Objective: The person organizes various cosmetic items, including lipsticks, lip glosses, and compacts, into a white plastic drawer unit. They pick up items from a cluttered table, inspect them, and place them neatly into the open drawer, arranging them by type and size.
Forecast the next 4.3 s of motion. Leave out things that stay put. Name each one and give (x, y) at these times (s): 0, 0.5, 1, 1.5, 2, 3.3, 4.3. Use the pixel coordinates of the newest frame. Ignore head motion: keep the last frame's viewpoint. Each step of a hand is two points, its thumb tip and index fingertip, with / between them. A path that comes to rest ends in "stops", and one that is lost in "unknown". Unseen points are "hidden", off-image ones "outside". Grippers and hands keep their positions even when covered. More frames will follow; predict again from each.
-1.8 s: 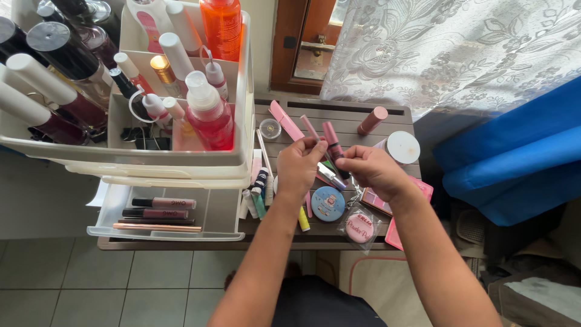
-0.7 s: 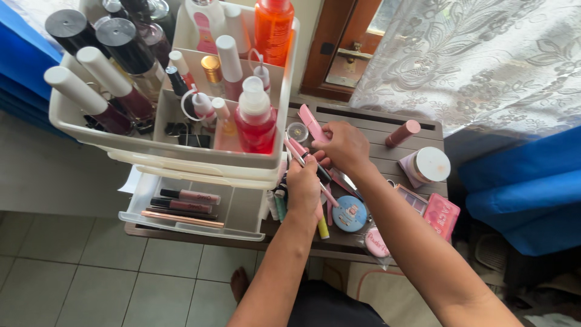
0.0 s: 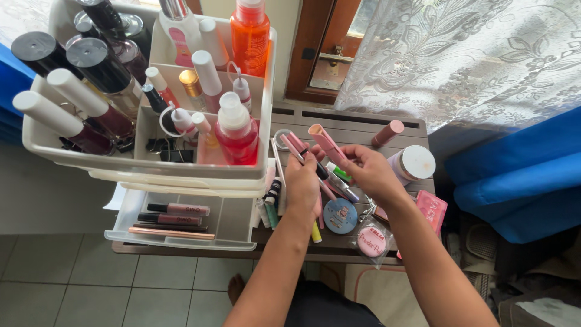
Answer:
pink-and-black mascara with thin pink pencil: (309, 160) (304, 227) (158, 252) (104, 240) (95, 229) (107, 222) (56, 244)
long pink tube with rose-gold end: (330, 147) (313, 209) (194, 235) (172, 231) (179, 230) (134, 238) (134, 238)
left hand: (310, 153)/(310, 143) (302, 214)/(295, 189) (162, 241)/(164, 224) (95, 233)/(103, 215) (95, 221)/(110, 204) (108, 213)/(122, 196) (71, 232)/(92, 207)
right hand: (339, 162)/(336, 154) (334, 224)/(328, 211) (233, 232)/(230, 216) (217, 227)/(218, 220) (229, 231)/(223, 218) (182, 220)/(195, 194) (184, 274)/(186, 258)

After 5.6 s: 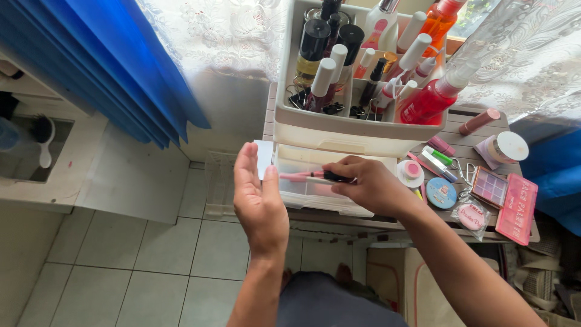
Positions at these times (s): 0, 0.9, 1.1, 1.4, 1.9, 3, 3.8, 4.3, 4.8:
long pink tube with rose-gold end: (338, 188) (338, 188) (338, 188) (338, 188) (338, 188) (338, 190) (349, 188) (348, 187) (342, 210)
translucent plastic drawer: (325, 184) (328, 184) (330, 182) (328, 160) (333, 153) stops
pair of black-capped lip glosses: (314, 173) (314, 173) (314, 173) (314, 173) (314, 173) (318, 180) (320, 190) (313, 198) (309, 221)
left hand: (269, 166)/(251, 141) (307, 200)/(283, 166) (312, 196)/(285, 163) (301, 167)/(275, 142) (305, 179)/(305, 176) (307, 194)/(305, 183) (310, 193)/(309, 190) (294, 205)/(298, 200) (293, 223)/(289, 223)
right hand: (334, 190)/(325, 168) (347, 184)/(339, 171) (366, 209)/(364, 193) (368, 176)/(372, 169) (353, 197)/(347, 189) (345, 197)/(340, 188) (347, 202)/(340, 172) (351, 193)/(341, 176) (341, 220)/(336, 200)

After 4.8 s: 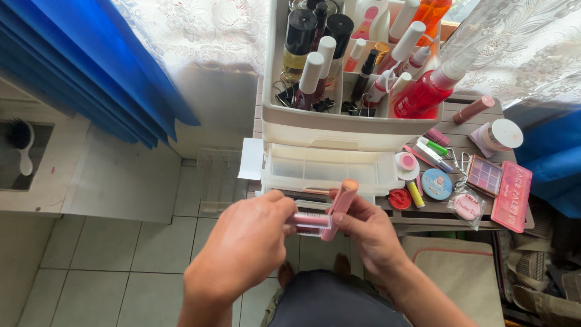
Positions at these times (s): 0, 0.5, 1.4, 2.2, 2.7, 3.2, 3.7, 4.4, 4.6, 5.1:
long pink tube with rose-gold end: (339, 210) (336, 229) (335, 171) (303, 163) (297, 166) (292, 158) stops
translucent plastic drawer: (329, 173) (329, 173) (329, 173) (329, 173) (329, 173) (317, 181) (325, 167) (326, 159) stops
pair of black-capped lip glosses: (305, 223) (321, 180) (307, 155) stops
black and rose-gold makeup pencils: (307, 193) (307, 193) (307, 193) (307, 193) (307, 193) (307, 193) (307, 193) (285, 188) (284, 191) (285, 194)
left hand: (289, 225)/(284, 225) (302, 186)/(306, 179) (307, 182)/(313, 179) (288, 203)/(276, 169) (289, 199)/(270, 159) (288, 200)/(265, 156) (292, 179)/(247, 132) (271, 184)/(233, 150) (272, 186)/(235, 154) (273, 184)/(241, 155)
right hand: (338, 217)/(331, 197) (331, 235)/(326, 214) (346, 183)/(337, 163) (321, 173)/(301, 156) (321, 175)/(300, 157) (361, 192)/(361, 184) (359, 208)/(359, 185) (295, 212)/(296, 181) (300, 206)/(297, 188) (290, 214)/(300, 194)

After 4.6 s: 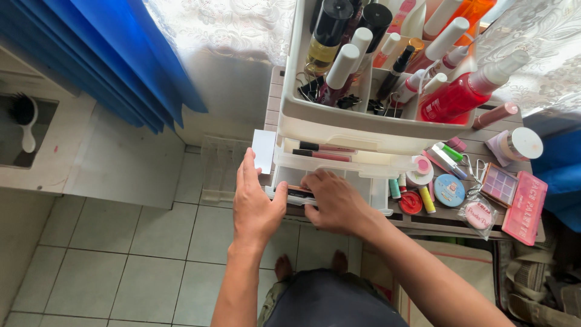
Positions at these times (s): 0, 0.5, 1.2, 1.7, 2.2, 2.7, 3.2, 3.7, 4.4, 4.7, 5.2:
translucent plastic drawer: (340, 159) (340, 159) (340, 159) (340, 159) (337, 171) (335, 184) stops
black and rose-gold makeup pencils: (300, 192) (302, 194) (306, 196) (343, 191) (380, 168) (338, 176) (325, 171) (316, 171) (318, 164) (317, 172) (329, 165)
left hand: (283, 184)/(247, 148) (284, 182)/(253, 150) (282, 176)/(257, 149) (296, 161)/(298, 149) (323, 180)/(323, 180) (319, 209)/(319, 206) stops
right hand: (310, 206)/(308, 187) (299, 214)/(310, 193) (313, 202)/(312, 196) (356, 199)/(350, 190) (395, 179)/(390, 166) (351, 182)/(344, 173) (334, 177)/(329, 167) (313, 185)/(319, 143) (320, 173)/(328, 141) (330, 178)/(326, 149) (352, 202)/(337, 155)

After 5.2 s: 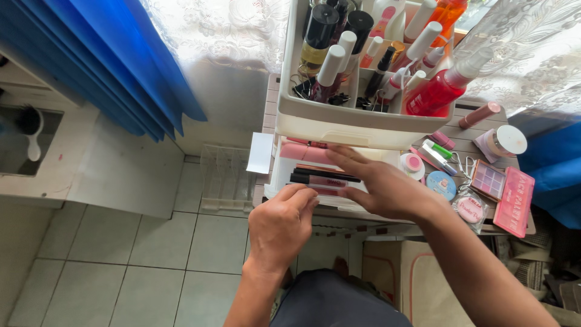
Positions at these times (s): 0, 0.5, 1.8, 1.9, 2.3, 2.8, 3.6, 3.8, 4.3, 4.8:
green lip balm with white cap: (440, 150) (440, 150) (440, 150) (440, 150) (440, 150) (440, 150) (446, 154) (456, 151) (445, 153) (446, 145)
left hand: (313, 198)/(313, 195) (315, 199)/(314, 195) (323, 190)/(323, 175) (339, 192)/(337, 176) (448, 212)/(450, 203) (483, 194)/(479, 185) (460, 166)/(457, 161) (462, 155)/(456, 148) (459, 147)/(441, 137) (459, 135)/(439, 133)
right hand: (345, 194)/(330, 151) (370, 184)/(376, 172) (450, 212)/(452, 201) (477, 209)/(479, 198) (505, 221)/(506, 211) (515, 206)/(513, 197) (455, 163)/(456, 159) (468, 165)/(460, 162) (465, 154)/(466, 145) (464, 149)/(462, 142)

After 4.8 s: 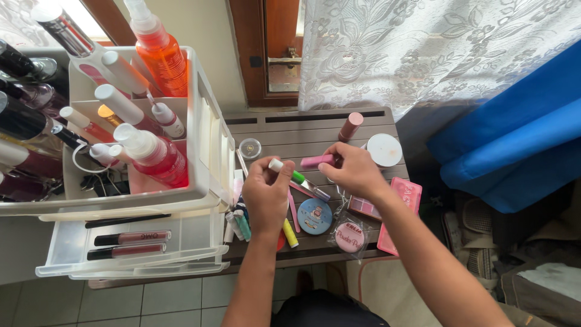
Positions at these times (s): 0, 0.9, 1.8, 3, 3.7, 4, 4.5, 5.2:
green lip balm with white cap: (289, 172) (302, 177) (303, 178) (231, 242) (148, 266) (147, 283) (143, 297) (140, 301)
short magenta lipstick: (318, 162) (315, 184) (317, 182) (259, 235) hidden hidden hidden hidden
dusty rose lipstick tube: (350, 127) (350, 127) (341, 163) (263, 208) (158, 217) (169, 220) (181, 228) hidden
left hand: (290, 162)/(279, 160) (313, 167)/(320, 165) (317, 164)/(317, 161) (253, 239)/(255, 223) (139, 276)/(134, 249) (139, 294)/(135, 268) (136, 308)/(132, 274) (132, 310)/(131, 275)
right hand: (323, 168)/(327, 158) (327, 160)/(326, 155) (359, 165)/(349, 152) (250, 229)/(245, 220) (132, 248)/(133, 216) (147, 245)/(148, 219) (163, 248)/(160, 224) (174, 241)/(191, 222)

